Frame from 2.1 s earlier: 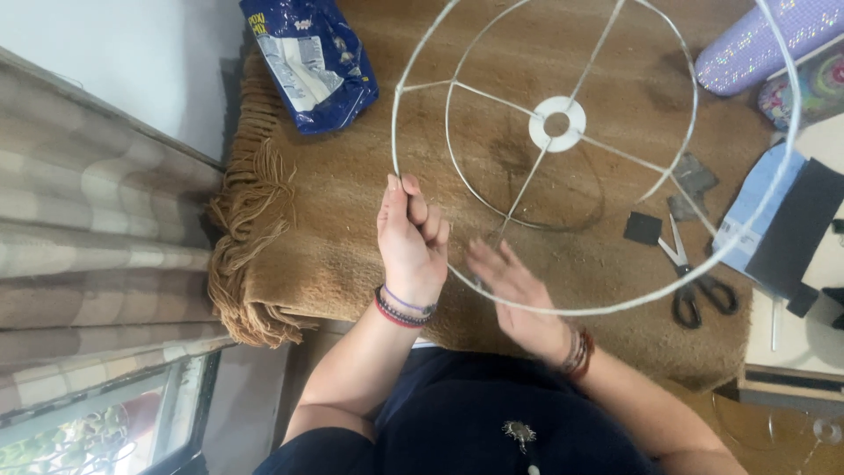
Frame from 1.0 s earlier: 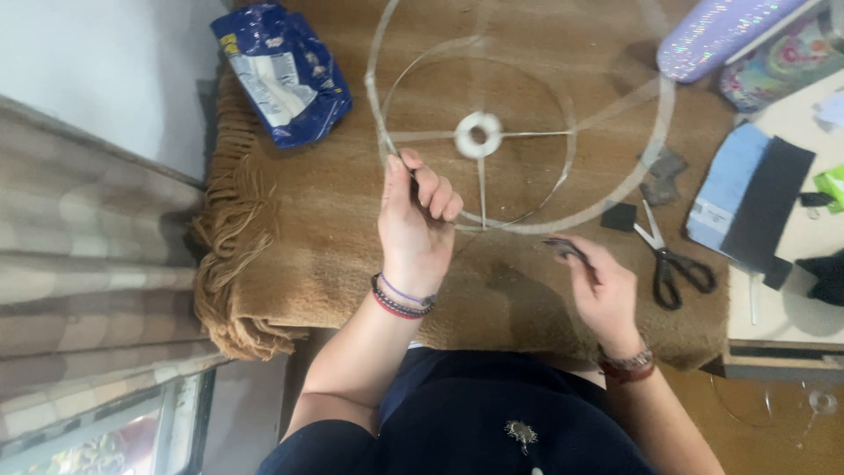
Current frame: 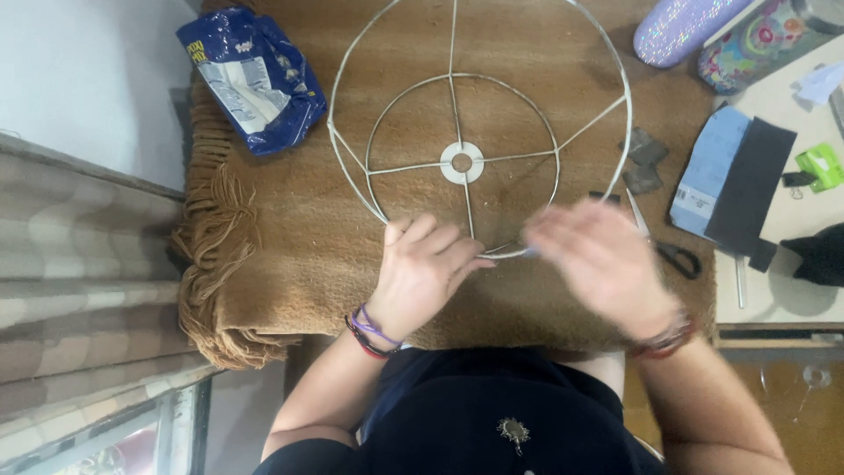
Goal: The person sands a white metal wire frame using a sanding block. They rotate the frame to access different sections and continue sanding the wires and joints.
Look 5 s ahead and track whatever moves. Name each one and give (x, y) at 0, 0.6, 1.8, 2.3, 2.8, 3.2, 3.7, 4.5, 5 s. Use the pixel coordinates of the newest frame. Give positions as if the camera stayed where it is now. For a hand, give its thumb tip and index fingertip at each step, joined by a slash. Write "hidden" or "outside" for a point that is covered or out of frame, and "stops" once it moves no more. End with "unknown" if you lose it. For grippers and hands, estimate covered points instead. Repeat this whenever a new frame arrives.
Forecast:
white wire lampshade frame: (462, 162) (465, 162) (469, 166) (472, 158) (473, 160) (474, 163) (482, 165) (491, 166) (491, 169)
small folded blue-backed sandpaper piece: (534, 248) (539, 257) (578, 230) (550, 252) (528, 243) (526, 249) (523, 252) (520, 266) (545, 266)
right hand: (548, 259)/(522, 242) (558, 260)/(526, 248) (596, 240)/(557, 230) (571, 252)/(541, 242) (545, 251)/(537, 252) (535, 260)/(526, 257) (540, 263)/(528, 259) (545, 283)/(515, 266) (571, 260)/(541, 250)

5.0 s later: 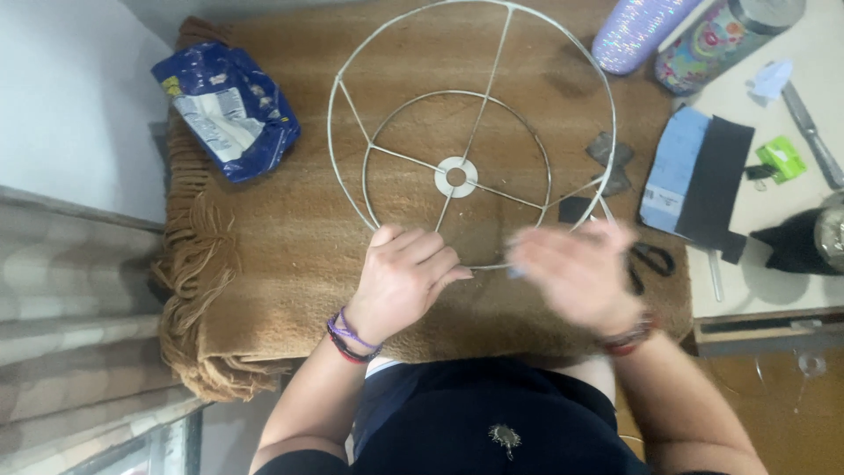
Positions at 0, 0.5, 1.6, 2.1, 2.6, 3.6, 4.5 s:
white wire lampshade frame: (455, 177) (459, 172) (466, 171) (468, 164) (463, 163) (433, 162) (435, 164)
small folded blue-backed sandpaper piece: (516, 268) (554, 239) (494, 233) (494, 236) (507, 239) (526, 231) (537, 219)
left hand: (474, 274)/(444, 272) (468, 272)/(439, 270) (472, 251)/(444, 255) (469, 237)/(447, 243) (464, 246)/(439, 248) (461, 259)/(443, 260) (456, 259)/(435, 258)
right hand: (539, 260)/(511, 252) (573, 245)/(550, 237) (530, 247)/(503, 234) (545, 240)/(513, 229) (552, 249)/(513, 234) (539, 242)/(510, 234) (546, 245)/(517, 240)

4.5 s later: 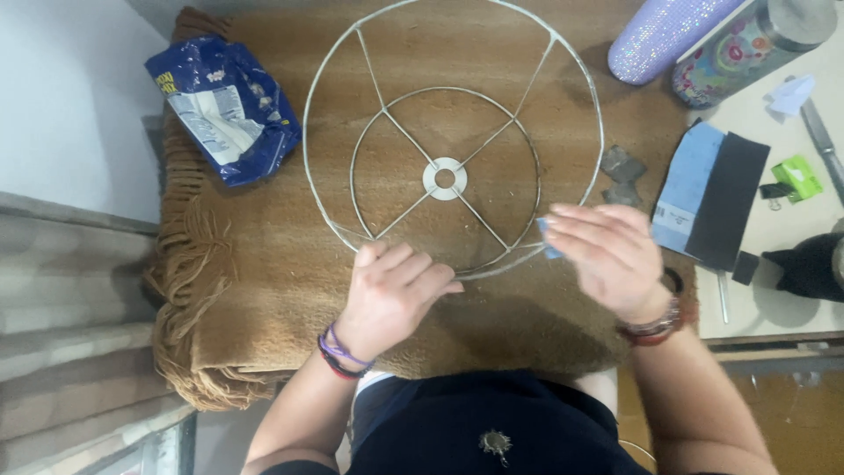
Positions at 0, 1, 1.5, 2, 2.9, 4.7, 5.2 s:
white wire lampshade frame: (444, 178) (453, 170) (450, 171) (430, 177) (438, 217) (423, 207) (426, 209)
small folded blue-backed sandpaper piece: (549, 236) (564, 190) (566, 195) (536, 237) (603, 246) (521, 286) (515, 301)
left hand: (464, 280)/(442, 277) (461, 277)/(444, 272) (460, 273)/(442, 271) (317, 163)/(315, 178) (402, 298)/(403, 259) (478, 325)/(452, 322) (474, 322)/(458, 315)
right hand: (557, 264)/(526, 256) (609, 192)/(573, 174) (588, 205)/(555, 199) (559, 248)/(536, 236) (598, 246)/(612, 216) (592, 249)/(560, 253) (585, 251)/(555, 237)

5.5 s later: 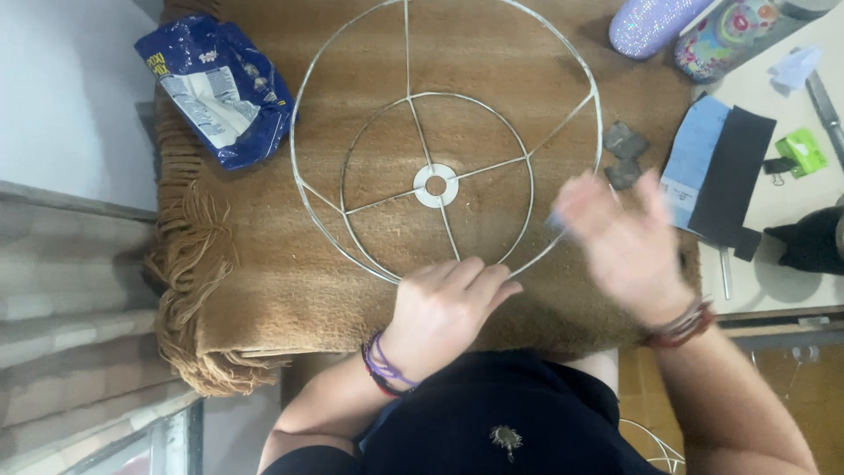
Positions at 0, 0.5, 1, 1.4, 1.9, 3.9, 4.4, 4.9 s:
white wire lampshade frame: (435, 185) (441, 185) (436, 188) (436, 189) (438, 187) (408, 155) (413, 155) (423, 148)
small folded blue-backed sandpaper piece: (557, 223) (557, 244) (505, 281) (540, 255) (531, 265) (567, 212) (555, 232) (556, 251)
left hand: (512, 285)/(503, 274) (501, 295)/(454, 302) (498, 297)/(454, 301) (490, 292)/(463, 287) (483, 286)/(464, 288) (489, 290)/(443, 301) (478, 291)/(441, 293) (487, 299)/(448, 302)
right hand: (640, 178)/(598, 169) (604, 239)/(562, 225) (543, 297)/(504, 270) (565, 272)/(523, 258) (555, 275)/(520, 258) (628, 196)/(583, 189) (601, 224)/(560, 214) (598, 263)/(551, 250)

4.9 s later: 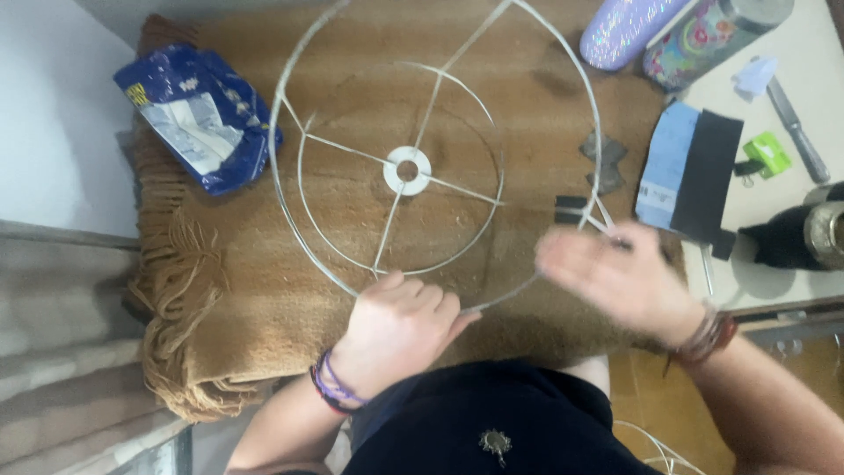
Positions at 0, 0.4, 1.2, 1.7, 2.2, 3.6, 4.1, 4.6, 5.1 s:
white wire lampshade frame: (407, 172) (402, 194) (424, 182) (421, 185) stops
small folded blue-backed sandpaper piece: (542, 264) (527, 267) (537, 211) (476, 268) (545, 226) (469, 268) (459, 267) (549, 233) (525, 248)
left hand: (479, 315)/(441, 320) (490, 296)/(441, 312) (458, 279)/(446, 273) (463, 289)/(448, 260) (470, 275)/(457, 264) (462, 288)/(434, 282) (469, 288)/(439, 281) (455, 277)/(418, 281) (473, 282)/(457, 276)
right hand: (583, 274)/(537, 264) (571, 275)/(527, 261) (592, 201)/(551, 191) (502, 287)/(474, 273) (556, 250)/(542, 230) (480, 279)/(467, 263) (484, 280)/(466, 264) (553, 256)/(532, 244) (527, 270)/(513, 252)

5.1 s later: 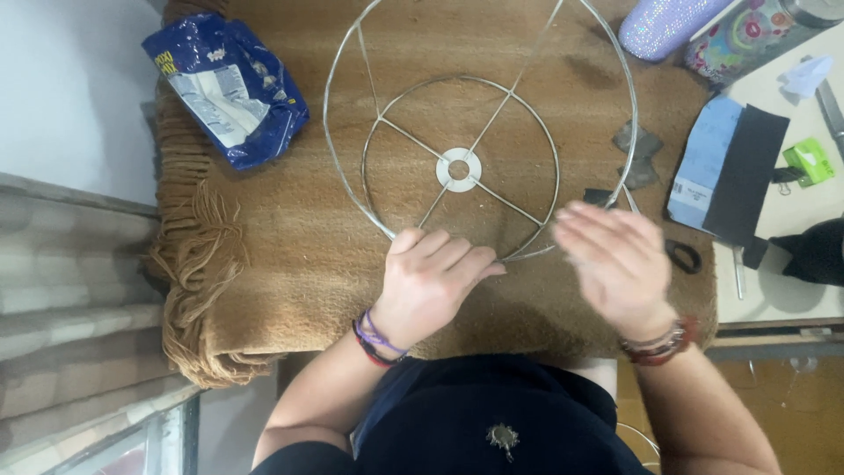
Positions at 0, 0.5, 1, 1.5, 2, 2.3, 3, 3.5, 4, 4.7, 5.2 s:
white wire lampshade frame: (458, 169) (461, 167) (465, 171) (465, 170) (480, 174) (482, 173) (531, 220) (538, 184) (568, 123) (586, 111) (581, 107)
small folded blue-backed sandpaper piece: (559, 235) (534, 248) (508, 265) (564, 242) (511, 267) (534, 253) (731, 238) (697, 144) (578, 215) (535, 269) (589, 282)
left hand: (504, 266)/(488, 259) (503, 268)/(485, 262) (505, 265)/(487, 262) (507, 269)/(494, 246) (500, 265)/(461, 258) (515, 265)/(472, 265) (514, 238)/(505, 225) (455, 258)/(483, 253) (491, 263)/(514, 207) (477, 147)/(541, 160) (535, 218)/(477, 162)
right hand: (560, 258)/(546, 238) (545, 270)/(521, 249) (530, 276)/(507, 259) (574, 255)/(553, 242) (526, 266)/(510, 255) (557, 259)/(536, 249) (737, 248)/(731, 216) (705, 161)/(686, 129) (579, 210)/(558, 192) (553, 281)/(536, 254) (589, 288)/(578, 267)

